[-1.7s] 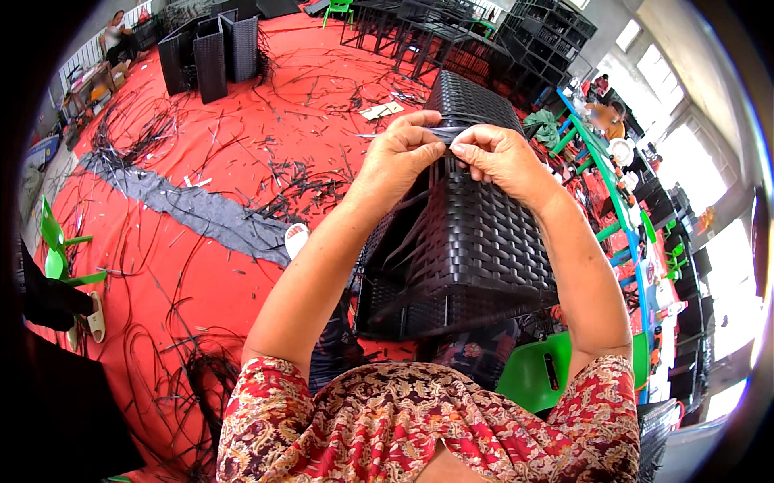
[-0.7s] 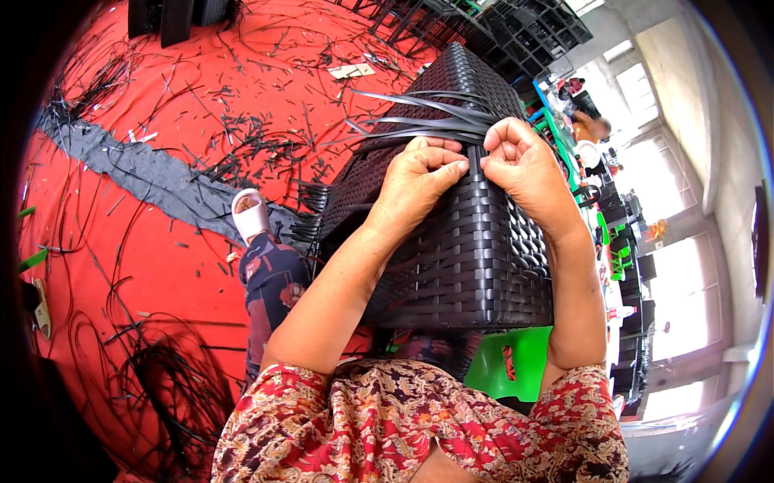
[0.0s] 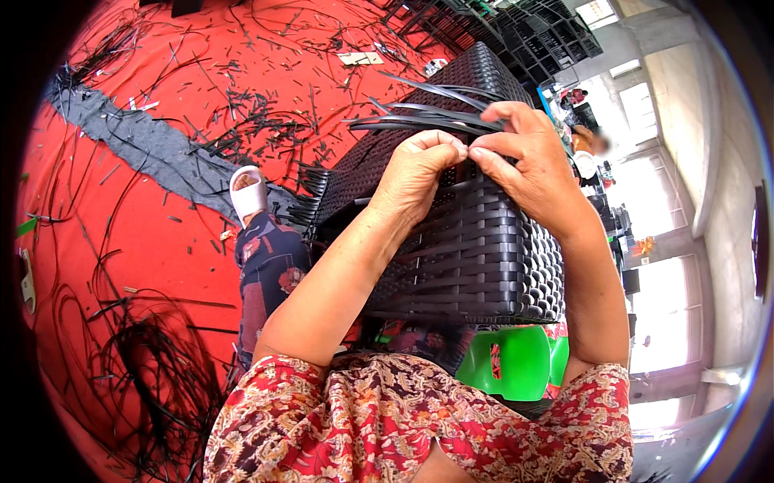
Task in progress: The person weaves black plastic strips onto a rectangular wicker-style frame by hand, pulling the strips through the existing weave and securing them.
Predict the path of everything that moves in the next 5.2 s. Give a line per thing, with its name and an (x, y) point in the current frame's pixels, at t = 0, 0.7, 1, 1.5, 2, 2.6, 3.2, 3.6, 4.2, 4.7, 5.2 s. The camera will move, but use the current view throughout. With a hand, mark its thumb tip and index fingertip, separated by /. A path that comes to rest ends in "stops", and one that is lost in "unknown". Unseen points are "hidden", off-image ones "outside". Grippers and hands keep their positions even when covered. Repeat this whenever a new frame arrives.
black woven wicker frame: (453, 203) (458, 209) (460, 211) (463, 207) (507, 211) (494, 208) (485, 194) (487, 192) (474, 185) (465, 184) (477, 189)
black plastic strip: (468, 151) (481, 174) (473, 175) (472, 187) (416, 190) (414, 170) hidden hidden hidden hidden hidden
black plastic strip: hidden hidden hidden hidden hidden hidden (564, 201) (577, 195) (597, 243) (558, 221) (564, 223)
left hand: (459, 148)/(458, 150) (475, 178)/(474, 182) (473, 175)/(473, 172) (472, 185)/(483, 177) (392, 198)/(392, 187) (384, 179)/(391, 174) (504, 197)/(508, 176) (518, 200)/(522, 185) (530, 187)/(523, 179) (527, 195)/(516, 186) (541, 193)/(532, 190)
right hand: (483, 156)/(490, 149) (489, 164)/(504, 169) (487, 165)/(502, 170) (487, 170)/(502, 173) (605, 192)/(604, 190) (542, 234)/(550, 211) (561, 228)/(563, 219) (584, 205)/(577, 205) (650, 278)/(649, 273) (585, 246)/(579, 252) (597, 234)/(595, 234)

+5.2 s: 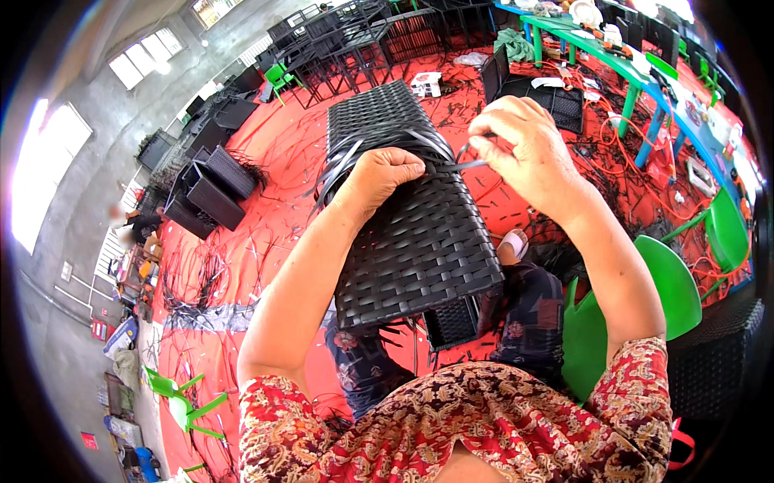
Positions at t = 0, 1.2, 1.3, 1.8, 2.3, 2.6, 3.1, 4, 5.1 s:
black woven wicker frame: (405, 208) (412, 206) (410, 208) (414, 214) (418, 208) (416, 209) (401, 217) (389, 229) (385, 247)
black plastic strip: (460, 165) (415, 168) (412, 168) (389, 162) (390, 178) (387, 181) (357, 181) (357, 196) (363, 208)
left hand: (424, 166)/(425, 168) (400, 184)/(404, 181) (400, 182)/(403, 179) (384, 162)/(389, 165) (374, 185)/(377, 180) (382, 187)/(386, 185) (350, 183)/(356, 180) (354, 198)/(358, 202) (373, 210)/(381, 200)
right hand: (474, 144)/(483, 140) (420, 162)/(425, 152) (420, 164)/(424, 155) (396, 164)/(399, 163) (392, 167)/(395, 161) (388, 173)/(390, 168) (353, 177)/(356, 174) (358, 195)/(353, 188) (349, 208)/(357, 205)

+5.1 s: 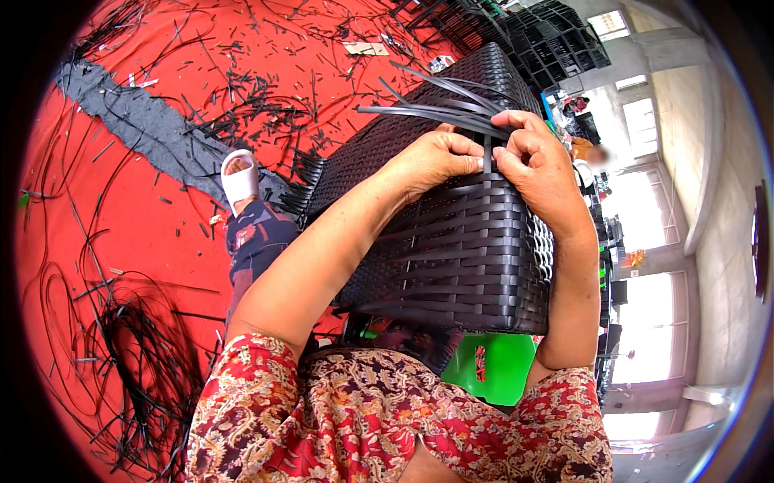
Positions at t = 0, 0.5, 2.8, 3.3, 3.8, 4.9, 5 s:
black woven wicker frame: (457, 203) (463, 206) (405, 216) (408, 216) (406, 219) stops
black plastic strip: (489, 158) (455, 174) (413, 207) (409, 207) (407, 208) stops
left hand: (484, 166)/(488, 163) (419, 171)/(426, 163) (372, 237)/(375, 232) stops
right hand: (503, 154)/(517, 167) (561, 142)/(556, 145) unknown

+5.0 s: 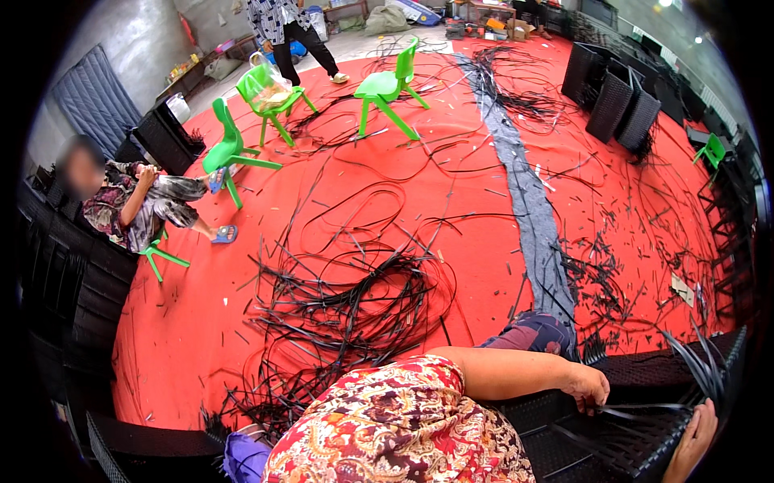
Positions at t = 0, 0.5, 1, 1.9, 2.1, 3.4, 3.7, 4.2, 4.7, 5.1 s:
black woven wicker frame: (623, 420) (659, 428) (659, 428) (666, 417) (665, 421) (666, 421) (662, 415) stops
black plastic strip: (629, 408) (615, 391) (654, 354) hidden hidden hidden hidden hidden hidden hidden
left hand: (601, 406)/(601, 406) (592, 378)/(591, 381) (626, 340)/(637, 341) (686, 427)/(695, 426) (687, 430)/(694, 429) (690, 443)/(690, 435) (689, 433)/(686, 431) (688, 432)/(683, 432) (687, 441)/(689, 433) (687, 440)/(687, 438)

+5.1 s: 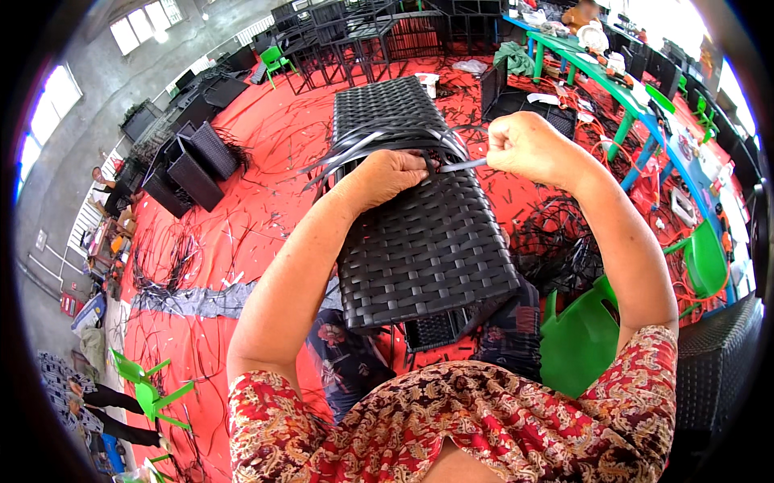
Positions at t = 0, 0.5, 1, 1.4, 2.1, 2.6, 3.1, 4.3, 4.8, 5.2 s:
black woven wicker frame: (411, 205) (413, 203) (411, 203) (412, 206) (408, 209) (400, 214) (384, 225) (370, 240) (373, 240) (398, 233)
black plastic strip: (461, 165) (426, 147) (401, 159) (400, 168) (378, 172) (366, 171) (371, 184) (359, 191) (358, 203) (386, 194)
left hand: (424, 178)/(429, 171) (407, 148)/(411, 149) (388, 170)/(388, 163) (392, 177)/(394, 174) (368, 181)/(369, 173) (358, 174)/(360, 178) (366, 194)/(367, 190) (365, 199)/(365, 202) (356, 207)/(358, 210) (388, 198)/(393, 196)
right hand: (488, 160)/(503, 159) (448, 145)/(449, 140) (408, 153)/(411, 140) (407, 164)/(409, 156) (381, 170)/(388, 160) (370, 170)/(376, 171) (366, 173)/(367, 156) (358, 189)/(354, 180) (352, 197)/(365, 189) (367, 192)/(378, 187)

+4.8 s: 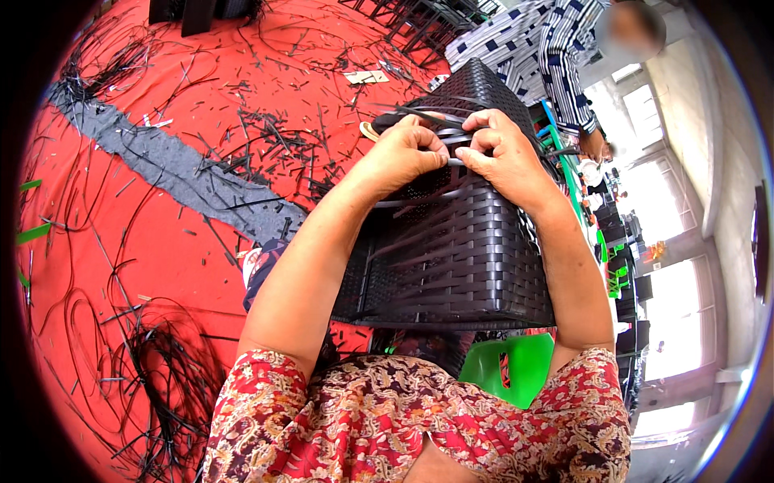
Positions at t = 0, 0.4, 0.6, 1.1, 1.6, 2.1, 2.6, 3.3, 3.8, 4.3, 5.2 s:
black woven wicker frame: (450, 205) (460, 212) (487, 208) (480, 217) (474, 215) (516, 229) (474, 181) (477, 184) (514, 202) (527, 203) (513, 199)
black plastic strip: (455, 162) (471, 173) (448, 160) (437, 164) (445, 177) (377, 189) hidden hidden (432, 174) (431, 188) (457, 195)
left hand: (447, 162)/(440, 164) (458, 174)/(452, 172) (453, 165)/(453, 163) (438, 173)/(447, 161) (439, 182)/(441, 177) (357, 193)/(356, 190) (348, 154)/(354, 143) (381, 153)/(384, 141) (420, 181)/(421, 182) (419, 187)/(419, 185) (437, 200)/(435, 202)
right hand: (463, 155)/(478, 159) (475, 162)/(489, 168) (461, 153)/(467, 151) (445, 167)/(450, 153) (465, 150)/(468, 147) (529, 199)/(527, 188) (492, 162)/(485, 147) (511, 160)/(501, 152) (540, 186)/(537, 176) (575, 183)/(566, 181) (526, 194)/(541, 154)

